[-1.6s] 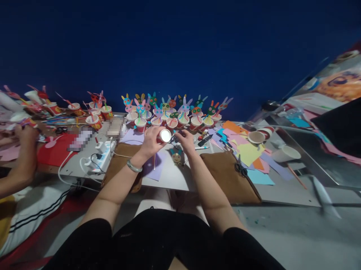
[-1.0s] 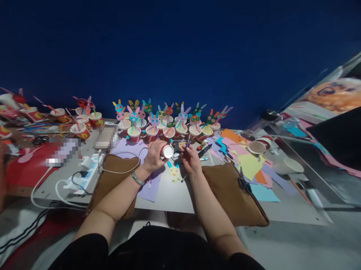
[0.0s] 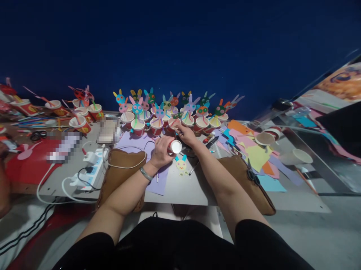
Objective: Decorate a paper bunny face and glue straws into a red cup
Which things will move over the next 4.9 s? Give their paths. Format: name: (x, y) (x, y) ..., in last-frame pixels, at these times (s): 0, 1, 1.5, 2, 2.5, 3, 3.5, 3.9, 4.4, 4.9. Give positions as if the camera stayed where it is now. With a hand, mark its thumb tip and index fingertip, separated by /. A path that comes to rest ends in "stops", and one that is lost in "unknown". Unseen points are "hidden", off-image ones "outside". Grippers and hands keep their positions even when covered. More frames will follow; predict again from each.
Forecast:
red paper cup: (175, 147) (176, 147) (177, 149) (181, 159) stops
left hand: (175, 151)/(174, 140) (174, 152)/(175, 140) (175, 155)/(177, 142) (180, 167)/(184, 153) stops
right hand: (176, 132)/(174, 128) (176, 130)/(175, 126) (176, 128)/(176, 122) (184, 133)/(182, 131) (189, 138)/(191, 140) (190, 147)/(192, 144) (188, 143)/(189, 141) (177, 140)/(180, 138) (178, 142)/(181, 139) (188, 145)/(188, 144)

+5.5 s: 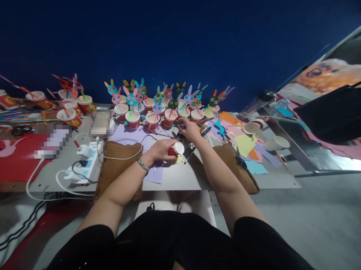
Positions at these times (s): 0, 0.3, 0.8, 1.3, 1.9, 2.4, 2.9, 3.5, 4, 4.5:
red paper cup: (177, 149) (177, 149) (176, 148) (185, 162) (184, 171) stops
small black-handled scissors: hidden hidden hidden (210, 147) (204, 155) (203, 135) (183, 124) (176, 118) (177, 114) (177, 113)
left hand: (176, 157)/(179, 145) (176, 157)/(178, 144) (176, 156)/(179, 143) (181, 168)/(189, 157) (181, 180)/(191, 167) (161, 147)/(161, 143) (140, 132)/(140, 130) (168, 128)/(168, 129) (169, 131)/(168, 133) (168, 132)/(167, 133)
right hand: (180, 128)/(179, 120) (176, 125)/(176, 116) (205, 131)/(203, 132) (203, 145)/(198, 147) (200, 153)/(195, 152) (199, 137)/(199, 138) (181, 126)/(178, 120) (175, 120)/(172, 116) (173, 116)/(171, 115) (174, 115)/(171, 114)

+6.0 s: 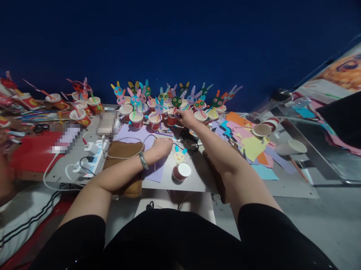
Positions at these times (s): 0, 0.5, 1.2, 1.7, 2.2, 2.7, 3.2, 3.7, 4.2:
left hand: (168, 145)/(168, 144) (171, 135)/(170, 134) (170, 135)/(169, 136) (166, 142)/(165, 143) (167, 146)/(167, 146) stops

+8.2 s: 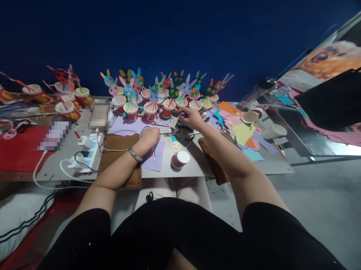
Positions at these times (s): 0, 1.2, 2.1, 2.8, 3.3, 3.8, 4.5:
red paper cup: (180, 159) (180, 159) (174, 128) (178, 121) (165, 117) (165, 118) (167, 120)
small black-handled scissors: (182, 114) (193, 128) (196, 126) (188, 126) (184, 126) (179, 129) (173, 132)
left hand: (158, 135)/(156, 136) (172, 141)/(174, 136) (175, 134)/(177, 121) (183, 129)/(174, 116) (168, 113)/(172, 120) (164, 110)/(172, 122) (166, 112)/(173, 123)
right hand: (179, 117)/(177, 114) (188, 125)/(187, 126) (187, 126)/(184, 125) unknown

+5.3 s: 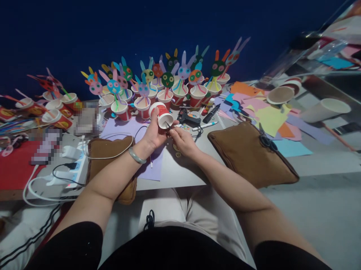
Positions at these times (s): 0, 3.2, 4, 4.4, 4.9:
small black-handled scissors: (170, 127) (173, 129) (175, 135) (177, 130) (176, 128)

